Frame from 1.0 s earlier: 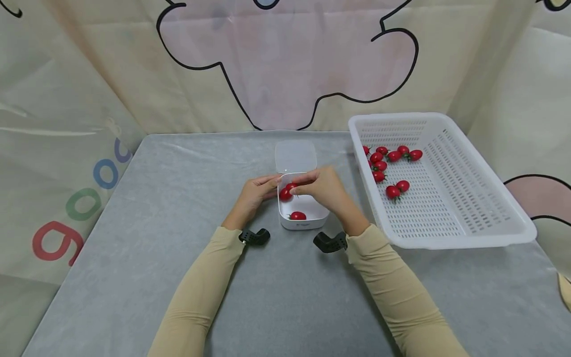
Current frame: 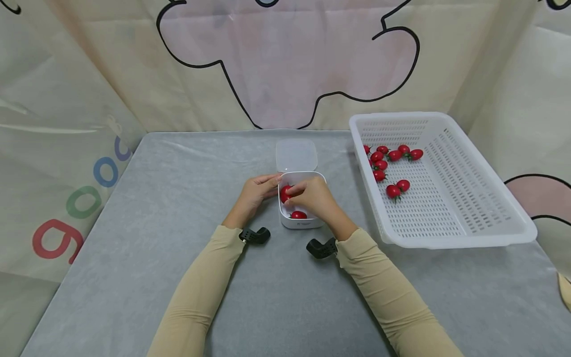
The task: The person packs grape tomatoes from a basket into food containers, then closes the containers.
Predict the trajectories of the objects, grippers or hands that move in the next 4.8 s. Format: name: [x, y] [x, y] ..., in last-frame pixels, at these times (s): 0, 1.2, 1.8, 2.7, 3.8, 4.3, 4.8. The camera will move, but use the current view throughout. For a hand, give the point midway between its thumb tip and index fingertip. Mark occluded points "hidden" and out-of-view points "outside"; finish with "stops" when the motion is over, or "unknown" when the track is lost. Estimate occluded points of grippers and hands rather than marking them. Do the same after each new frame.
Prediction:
right hand: [289, 200] [288, 202] [286, 181] [347, 125] [424, 128] unknown

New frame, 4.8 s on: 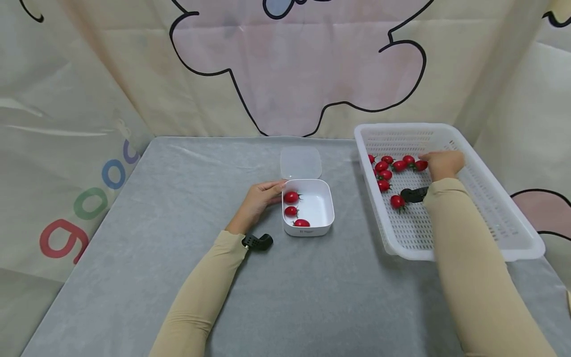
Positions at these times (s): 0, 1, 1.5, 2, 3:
red grape tomato: [421, 166] [419, 167] [416, 154] [413, 140] hidden

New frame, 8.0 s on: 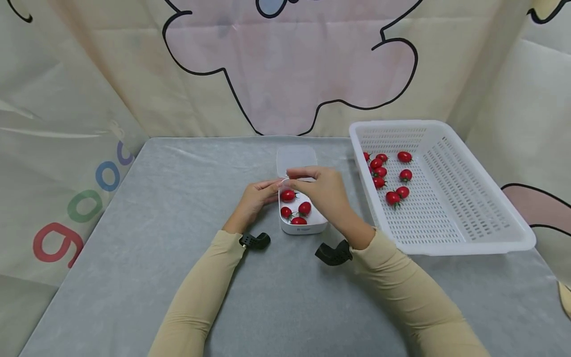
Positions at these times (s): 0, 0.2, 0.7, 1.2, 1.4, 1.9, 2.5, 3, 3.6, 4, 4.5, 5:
red grape tomato: [404, 157] [404, 157] [404, 157] [404, 157] [404, 157] [404, 157] [404, 156] [404, 158] [386, 132] [362, 132] [330, 143] [306, 162]
right hand: [292, 177] [312, 153] [385, 122] [406, 131] [408, 134] [413, 144] [410, 149] [404, 153] [387, 126] [362, 127] [331, 139] [308, 158]

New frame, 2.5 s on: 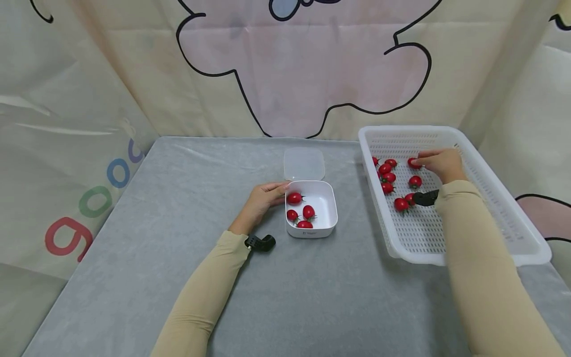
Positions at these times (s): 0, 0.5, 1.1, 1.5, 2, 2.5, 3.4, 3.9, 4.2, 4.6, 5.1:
red grape tomato: [414, 163] [414, 165] [396, 138] [371, 137] [338, 148] [313, 165] [301, 194] [299, 201] [299, 206] stops
right hand: [421, 156] [415, 159] [398, 131] [372, 131] [340, 143] [315, 161] [302, 193] [300, 200] [300, 196] [313, 168] [357, 134]

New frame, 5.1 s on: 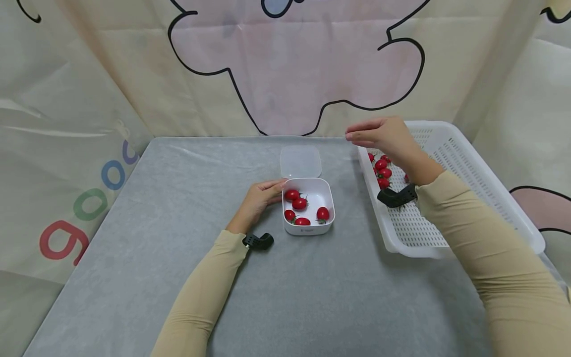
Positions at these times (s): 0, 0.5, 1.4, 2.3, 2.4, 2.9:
red grape tomato: [386, 159] [386, 159] [386, 159] [384, 160] [385, 159] [382, 143]
right hand: [352, 131] [381, 130] [398, 144] [390, 154] [389, 155] [385, 138]

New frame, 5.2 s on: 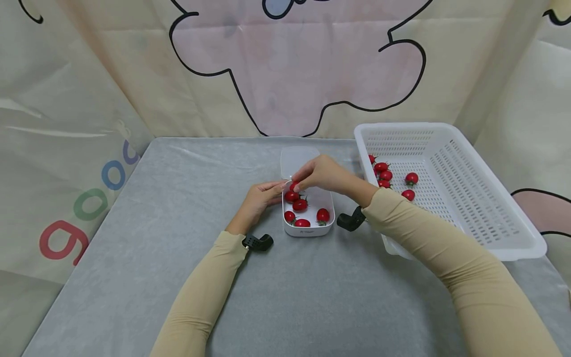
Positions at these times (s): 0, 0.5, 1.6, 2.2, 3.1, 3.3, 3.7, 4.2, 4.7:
red grape tomato: [295, 186] [294, 194] [296, 208] stops
red grape tomato: [372, 159] [372, 159] [372, 159] [372, 159] [372, 159] [372, 159] [372, 159] [375, 146] [378, 129]
right hand: [296, 186] [295, 195] [339, 136] [379, 131] [377, 149] [374, 151] [371, 157] [377, 143] [381, 126]

